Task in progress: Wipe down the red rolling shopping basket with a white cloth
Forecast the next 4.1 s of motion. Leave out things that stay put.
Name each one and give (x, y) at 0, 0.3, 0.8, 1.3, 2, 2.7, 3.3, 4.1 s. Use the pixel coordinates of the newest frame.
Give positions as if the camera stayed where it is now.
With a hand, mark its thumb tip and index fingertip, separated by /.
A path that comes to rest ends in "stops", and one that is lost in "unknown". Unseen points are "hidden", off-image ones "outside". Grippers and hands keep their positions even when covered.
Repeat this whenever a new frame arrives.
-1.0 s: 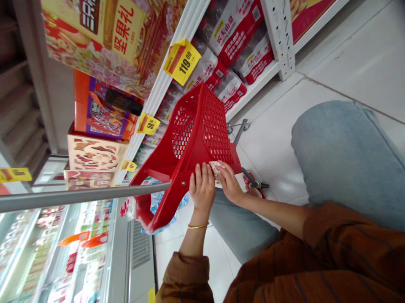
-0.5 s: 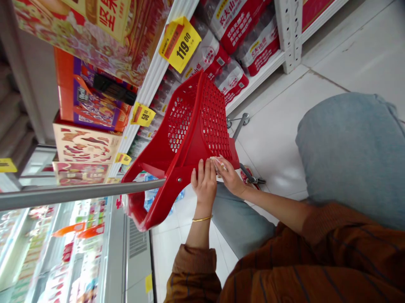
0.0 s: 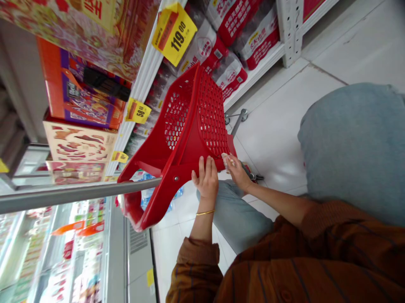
white cloth: (226, 158) (225, 159) (225, 156) (231, 157) (227, 153) (231, 153) (230, 156) (212, 148)
left hand: (212, 169)/(215, 157) (216, 168)/(218, 157) (217, 168)/(220, 156) (219, 168)/(223, 155) (225, 165)/(226, 154) (224, 166)/(226, 154) (218, 171)/(220, 160) (210, 166)/(206, 153)
right hand: (229, 167)/(224, 158) (226, 167)/(223, 155) (228, 167)/(224, 155) (232, 164)/(229, 154) (229, 160)/(225, 151) (233, 160)/(229, 151) (230, 159)/(227, 155) (214, 159)/(208, 148)

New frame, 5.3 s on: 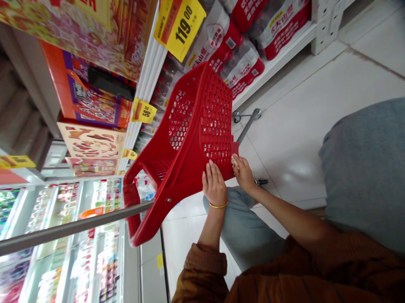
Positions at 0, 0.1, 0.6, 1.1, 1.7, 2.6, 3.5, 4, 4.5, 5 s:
red rolling shopping basket: (191, 141) (191, 141) (192, 140) (192, 141) (190, 143) (186, 143) (183, 144) (184, 142) (186, 140) (190, 143)
white cloth: (234, 160) (231, 160) (212, 157) (223, 162) (196, 156) (190, 160) (176, 168) (185, 152) (190, 142) (211, 152)
left hand: (218, 176)/(217, 163) (218, 177)/(217, 163) (211, 177)/(208, 163) (211, 178)/(210, 164) (203, 179)/(196, 164) (193, 180)/(186, 165) (186, 186)/(173, 172) (190, 179)/(181, 162) (199, 164)/(191, 146) (201, 165)/(197, 146)
right hand: (236, 166)/(233, 155) (232, 166)/(228, 155) (215, 171)/(207, 160) (226, 169)/(218, 161) (200, 171)/(191, 162) (194, 171)/(185, 164) (184, 180)/(170, 175) (189, 162)/(179, 154) (195, 156)/(186, 142) (215, 157)/(208, 151)

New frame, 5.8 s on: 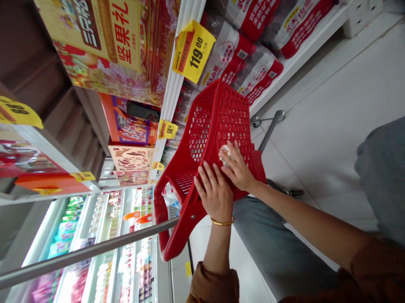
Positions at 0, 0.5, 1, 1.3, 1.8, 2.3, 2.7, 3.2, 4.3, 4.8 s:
white cloth: (225, 153) (227, 160) (235, 165) (248, 163) (236, 162) (250, 163) (257, 162) (249, 163) (246, 160) (259, 162)
left hand: (222, 179)/(216, 163) (221, 180)/(217, 162) (225, 179)/(223, 161) (229, 178)/(225, 162) (235, 178)/(232, 164) (237, 179)/(233, 164) (237, 178)/(236, 164) (236, 178)/(232, 163) (245, 173)/(242, 161) (244, 174)/(243, 160)
right hand: (223, 167)/(220, 151) (229, 168)/(221, 159) (235, 173)/(228, 164) (246, 171)/(239, 163) (236, 175)/(231, 164) (248, 171)/(243, 162) (253, 169)/(247, 159) (247, 170)/(241, 161) (246, 169)/(243, 157) (257, 167)/(254, 158)

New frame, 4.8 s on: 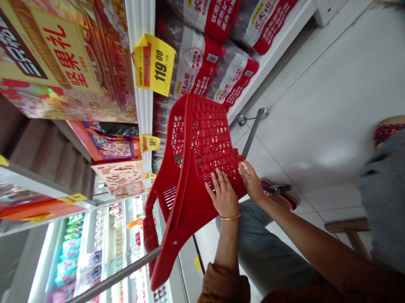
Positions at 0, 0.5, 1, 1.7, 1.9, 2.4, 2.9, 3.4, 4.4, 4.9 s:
white cloth: (243, 167) (215, 162) (226, 161) (209, 165) (207, 163) (223, 162) (231, 158) (194, 169) (212, 162) (186, 172)
left hand: (228, 184)/(225, 170) (214, 179)/(207, 164) (217, 177)/(209, 164) (210, 181)/(202, 167) (208, 182)/(201, 167) (210, 182)/(204, 166) (209, 184)/(203, 167) (203, 185)/(192, 171) (197, 185)/(186, 169) (195, 187)/(185, 172)
right hand: (242, 173)/(238, 163) (219, 170)/(211, 159) (226, 169)/(218, 161) (213, 170)/(208, 155) (208, 174)/(199, 163) (224, 168)/(216, 159) (230, 164)/(228, 151) (199, 176)/(188, 164) (214, 169)/(206, 157) (191, 180)/(177, 171)

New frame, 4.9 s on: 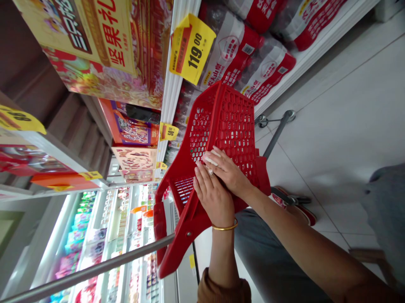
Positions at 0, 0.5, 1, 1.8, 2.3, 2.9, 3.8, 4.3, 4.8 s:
red rolling shopping basket: (208, 162) (209, 163) (208, 163) (207, 165) (208, 167) (215, 159) (213, 151) (211, 151) (209, 151)
white cloth: (209, 162) (228, 159) (235, 148) (231, 146) (249, 151) (249, 155) (254, 151) (250, 146) (248, 145)
left hand: (215, 180)/(206, 163) (219, 171)/(208, 155) (222, 160)/(212, 144) (223, 151)/(205, 141) (223, 157)/(206, 146) (225, 161)/(208, 151) (223, 151)/(214, 135) (231, 155)/(227, 139) (231, 157)/(232, 141)
right hand: (212, 172)/(200, 160) (228, 169)/(222, 156) (236, 157)/(231, 143) (228, 157)/(224, 142) (247, 158)/(243, 146) (244, 165)/(244, 151) (252, 158)/(249, 145) (249, 156)/(249, 139) (247, 153)/(244, 140)

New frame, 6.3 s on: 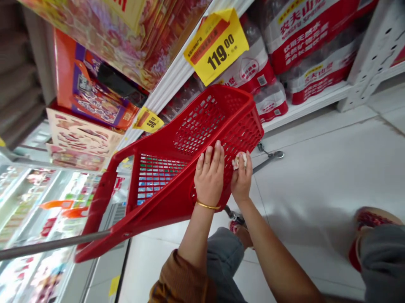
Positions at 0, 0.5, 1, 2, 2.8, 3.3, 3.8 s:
red rolling shopping basket: (193, 164) (188, 162) (181, 163) (173, 166) (172, 164) (175, 161) (177, 160)
white cloth: (240, 161) (235, 164) (223, 154) (213, 157) (229, 158) (227, 159) (224, 145)
left hand: (219, 165)/(223, 147) (219, 165)/(222, 147) (215, 168)/(219, 150) (209, 169)/(213, 153) (213, 168)/(215, 153) (217, 162)/(220, 146) (221, 158)/(224, 143)
right hand: (236, 169)/(242, 155) (235, 169)/(239, 155) (220, 163)/(221, 149) (212, 161)/(212, 145) (225, 167)/(225, 154) (224, 161)/(225, 147) (219, 155)/(220, 140)

